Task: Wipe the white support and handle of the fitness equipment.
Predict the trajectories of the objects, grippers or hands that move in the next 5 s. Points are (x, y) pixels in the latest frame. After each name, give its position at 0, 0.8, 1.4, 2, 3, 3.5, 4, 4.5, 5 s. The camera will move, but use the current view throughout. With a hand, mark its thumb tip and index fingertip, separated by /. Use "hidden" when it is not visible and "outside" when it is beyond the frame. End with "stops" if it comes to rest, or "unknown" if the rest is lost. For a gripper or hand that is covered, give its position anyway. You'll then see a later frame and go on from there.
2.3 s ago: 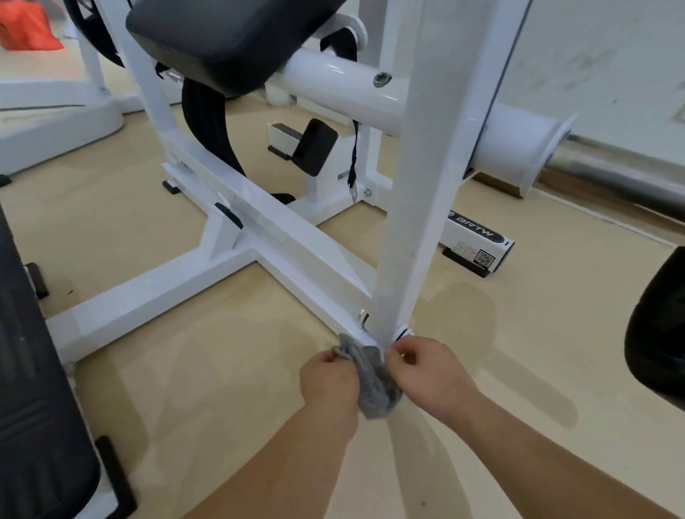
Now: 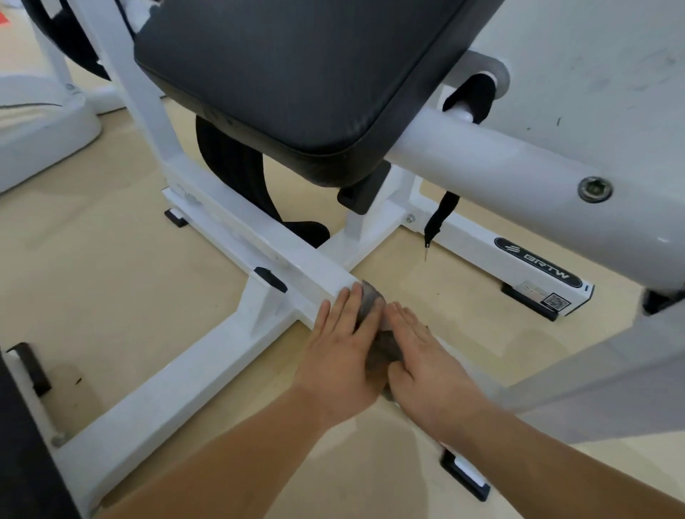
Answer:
gray cleaning cloth: (379, 334) (335, 297) (289, 263) (289, 265) (362, 312) (372, 321) (328, 289) (370, 307) (382, 335)
left hand: (386, 361)/(377, 305) (235, 378)/(213, 337) (239, 381)/(215, 340) (239, 387)/(213, 341) (228, 374)/(213, 339) (222, 371)/(212, 338) (225, 374)/(212, 338) (230, 374)/(217, 340) (235, 378)/(218, 340)
right hand: (395, 352)/(391, 296) (355, 278)/(366, 256) (290, 280)/(290, 239) (290, 283)/(287, 234) (350, 328)/(375, 280) (373, 322)/(389, 284) (322, 300)/(336, 260) (360, 302)/(387, 299) (364, 365)/(367, 324)

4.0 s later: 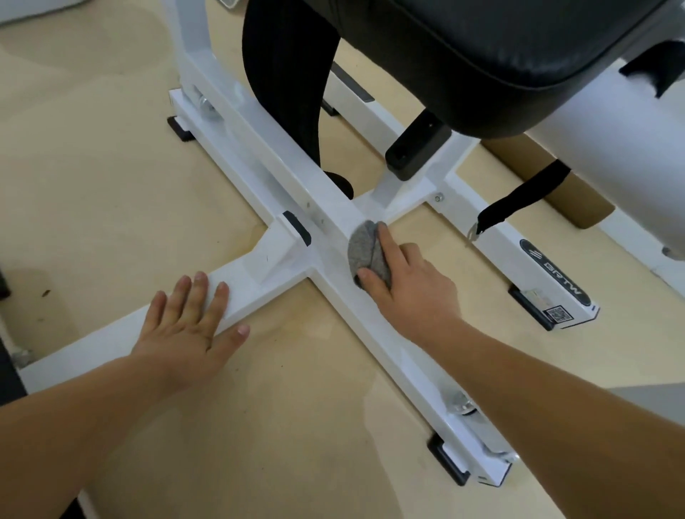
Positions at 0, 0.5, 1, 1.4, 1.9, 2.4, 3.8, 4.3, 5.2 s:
gray cleaning cloth: (369, 255) (410, 285) (428, 319) (358, 316) (352, 311) (355, 309) (361, 310) (350, 319) (404, 383)
left hand: (243, 324)/(221, 278) (247, 325)/(225, 282) (251, 331)/(226, 282) (248, 330)/(224, 281) (249, 345)/(220, 280) (249, 342)/(221, 280) (252, 343)/(223, 282) (246, 347)/(219, 280) (247, 351)/(222, 282)
right hand: (363, 266)/(383, 225) (407, 279)/(425, 279) (405, 348)/(408, 303) (328, 323)/(353, 287) (334, 316)/(354, 283) (345, 327)/(352, 288) (346, 348)/(343, 313) (345, 357)/(335, 325) (364, 408)/(371, 369)

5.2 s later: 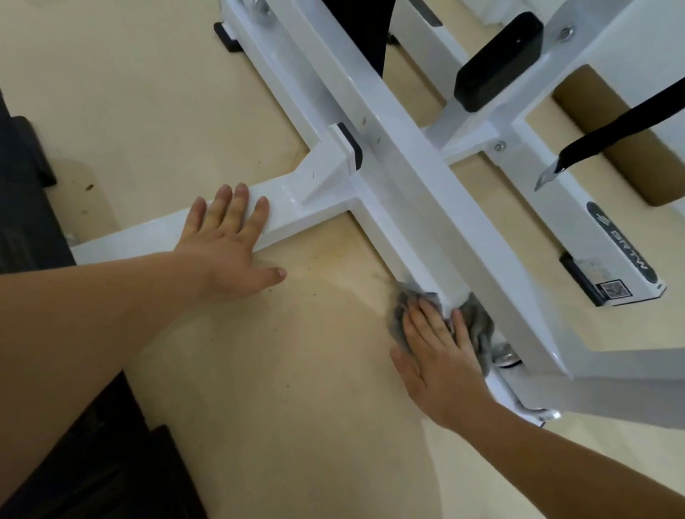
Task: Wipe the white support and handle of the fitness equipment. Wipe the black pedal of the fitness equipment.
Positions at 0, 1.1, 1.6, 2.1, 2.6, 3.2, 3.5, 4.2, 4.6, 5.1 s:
gray cleaning cloth: (441, 326) (199, 224) (204, 220) (173, 225) (246, 200) (300, 162) (262, 188) (197, 203) (184, 220) (209, 225)
left hand: (283, 270)/(263, 196) (123, 231)/(121, 203) (52, 213)/(44, 152) (55, 211)/(52, 155) (54, 208)/(45, 147) (52, 211)/(49, 159) (53, 206)/(50, 149) (56, 204)/(54, 157) (66, 223)/(55, 188) (62, 208)/(57, 157)
right hand: (397, 344)/(406, 310) (195, 268)/(182, 191) (167, 251)/(177, 200) (135, 260)/(129, 215) (220, 235)/(231, 188) (281, 178)/(304, 124) (222, 205)/(236, 181) (147, 212)/(139, 210) (118, 256)/(111, 224) (155, 238)/(159, 202)

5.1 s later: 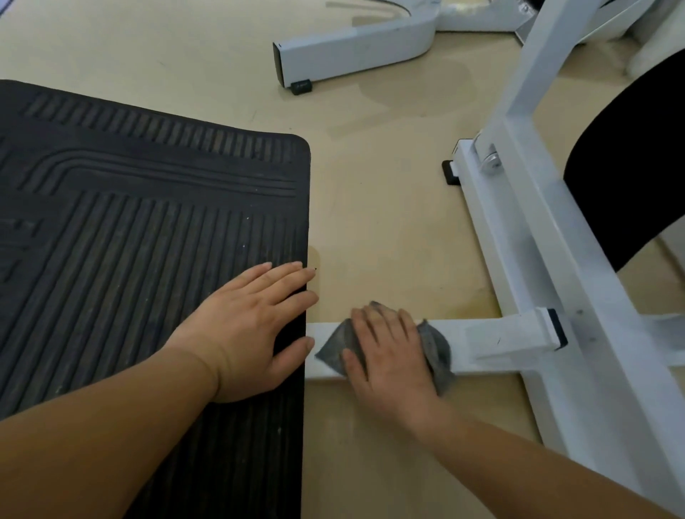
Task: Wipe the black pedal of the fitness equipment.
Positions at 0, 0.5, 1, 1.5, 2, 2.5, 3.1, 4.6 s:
gray cleaning cloth: (387, 348) (399, 355) (443, 350) (431, 350) (459, 349) (531, 349) (440, 345) (3, 427)
left hand: (319, 335)/(324, 286) (321, 337)/(325, 281) (319, 337)/(323, 284) (316, 338)/(321, 286) (315, 337)/(320, 286) (334, 357)/(331, 303) (334, 355)/(332, 299) outside
right hand: (347, 345)/(357, 310) (365, 392)/(358, 347) (411, 372)/(394, 331) (393, 376)/(383, 324) (417, 366)/(427, 324) (462, 369)/(462, 331) (419, 341)/(433, 307) outside/(26, 370)

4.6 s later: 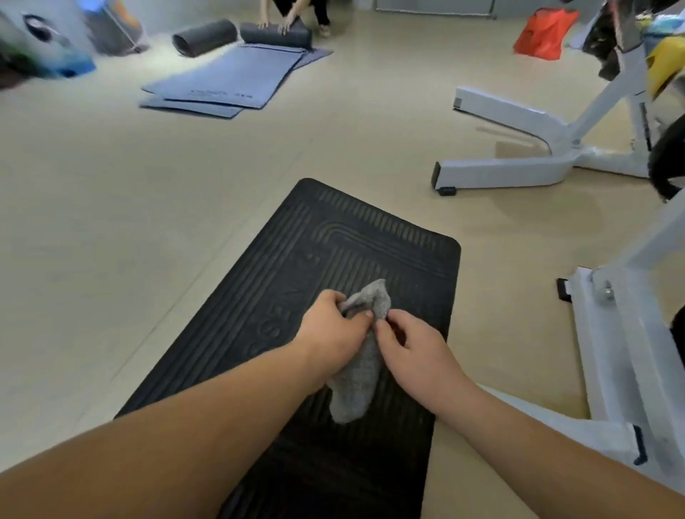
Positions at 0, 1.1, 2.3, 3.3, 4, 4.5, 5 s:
gray cleaning cloth: (361, 353) (134, 447) (176, 448) (178, 472) outside outside outside
left hand: (370, 307)/(353, 302) (161, 401)/(165, 391) (178, 421)/(210, 425) (177, 509)/(194, 474) outside outside outside
right hand: (378, 320)/(374, 335) (137, 411)/(170, 397) (139, 508)/(173, 473) (134, 509)/(169, 476) outside outside outside

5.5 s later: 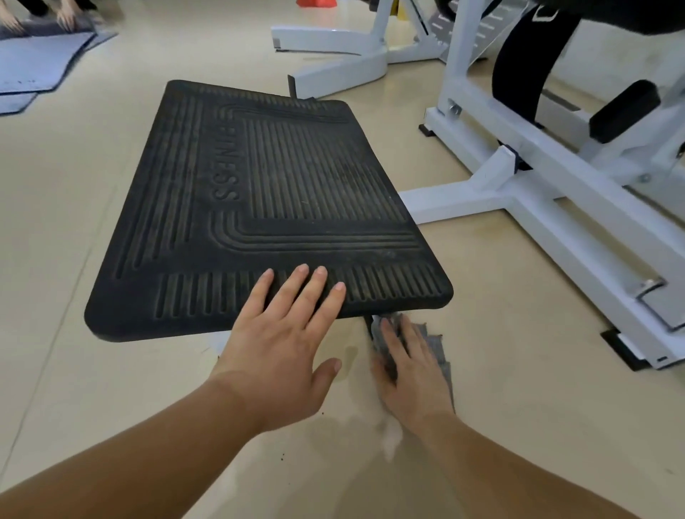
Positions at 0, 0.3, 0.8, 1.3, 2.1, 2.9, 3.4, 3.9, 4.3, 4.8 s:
gray cleaning cloth: (415, 351) (423, 347) (420, 358) (420, 344) (429, 338) (420, 351) (409, 349) (410, 352) (403, 409) (377, 351)
left hand: (344, 357)/(342, 281) (347, 355)/(344, 277) (356, 352)/(340, 274) (350, 356)/(340, 276) (347, 359)/(338, 278) (353, 342)/(342, 274) (354, 342)/(342, 275) (358, 349)/(339, 276) (343, 363)/(346, 283) (380, 326)/(371, 283)
right hand: (376, 358)/(389, 318) (394, 343)/(406, 315) (382, 365)/(398, 329) (405, 349)/(414, 321) (407, 339)/(441, 325) (389, 342)/(400, 318) (364, 351)/(391, 317) (357, 374)/(375, 324) (400, 376)/(384, 355) (378, 283)/(381, 295)

